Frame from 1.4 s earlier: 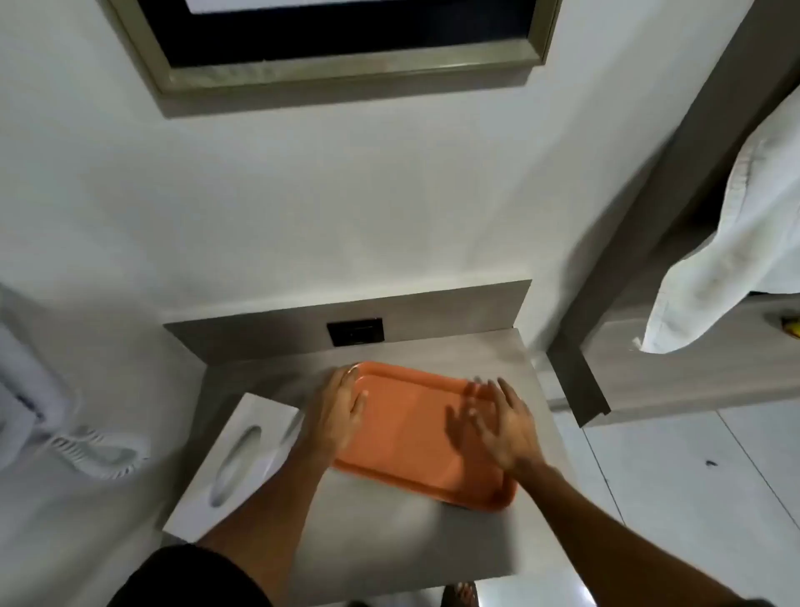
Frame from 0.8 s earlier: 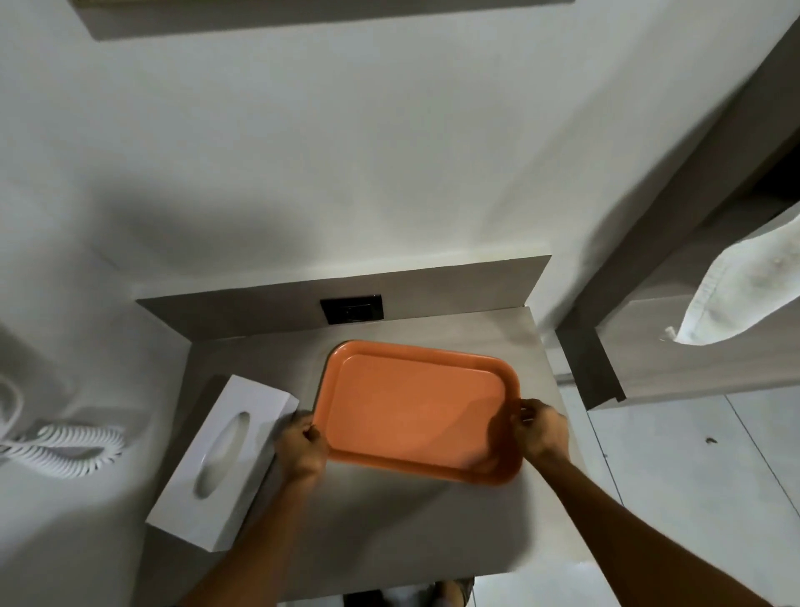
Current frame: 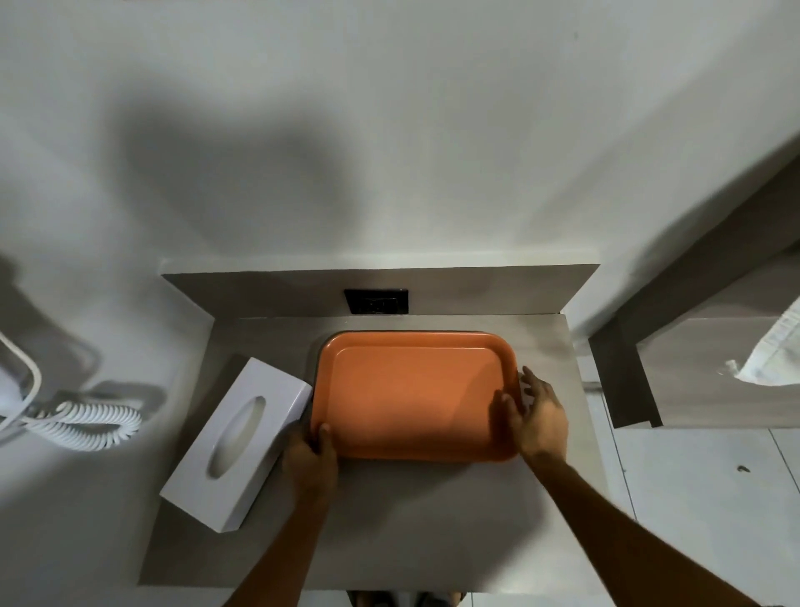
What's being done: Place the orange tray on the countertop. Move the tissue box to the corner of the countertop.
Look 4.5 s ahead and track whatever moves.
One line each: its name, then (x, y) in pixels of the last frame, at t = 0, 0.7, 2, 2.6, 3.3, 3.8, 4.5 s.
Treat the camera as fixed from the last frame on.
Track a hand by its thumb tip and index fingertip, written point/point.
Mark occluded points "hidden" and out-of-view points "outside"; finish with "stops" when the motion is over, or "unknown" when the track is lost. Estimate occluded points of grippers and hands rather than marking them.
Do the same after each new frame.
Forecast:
orange tray: (416, 395) (417, 395) (420, 373) stops
white tissue box: (236, 442) (236, 442) (236, 442) (247, 428) (232, 368) (232, 363) (226, 368)
left hand: (325, 428)/(318, 436) (396, 509)/(378, 453) (280, 452)/(250, 414) (259, 481)/(206, 430) (260, 399)/(195, 374) (256, 391)/(201, 369) (250, 429)/(217, 406)
right hand: (505, 394)/(523, 374) (444, 507)/(449, 455) (329, 504)/(318, 462) (298, 500)/(297, 449) (297, 499)/(297, 451) (292, 503)/(283, 460) (256, 407)/(244, 369)

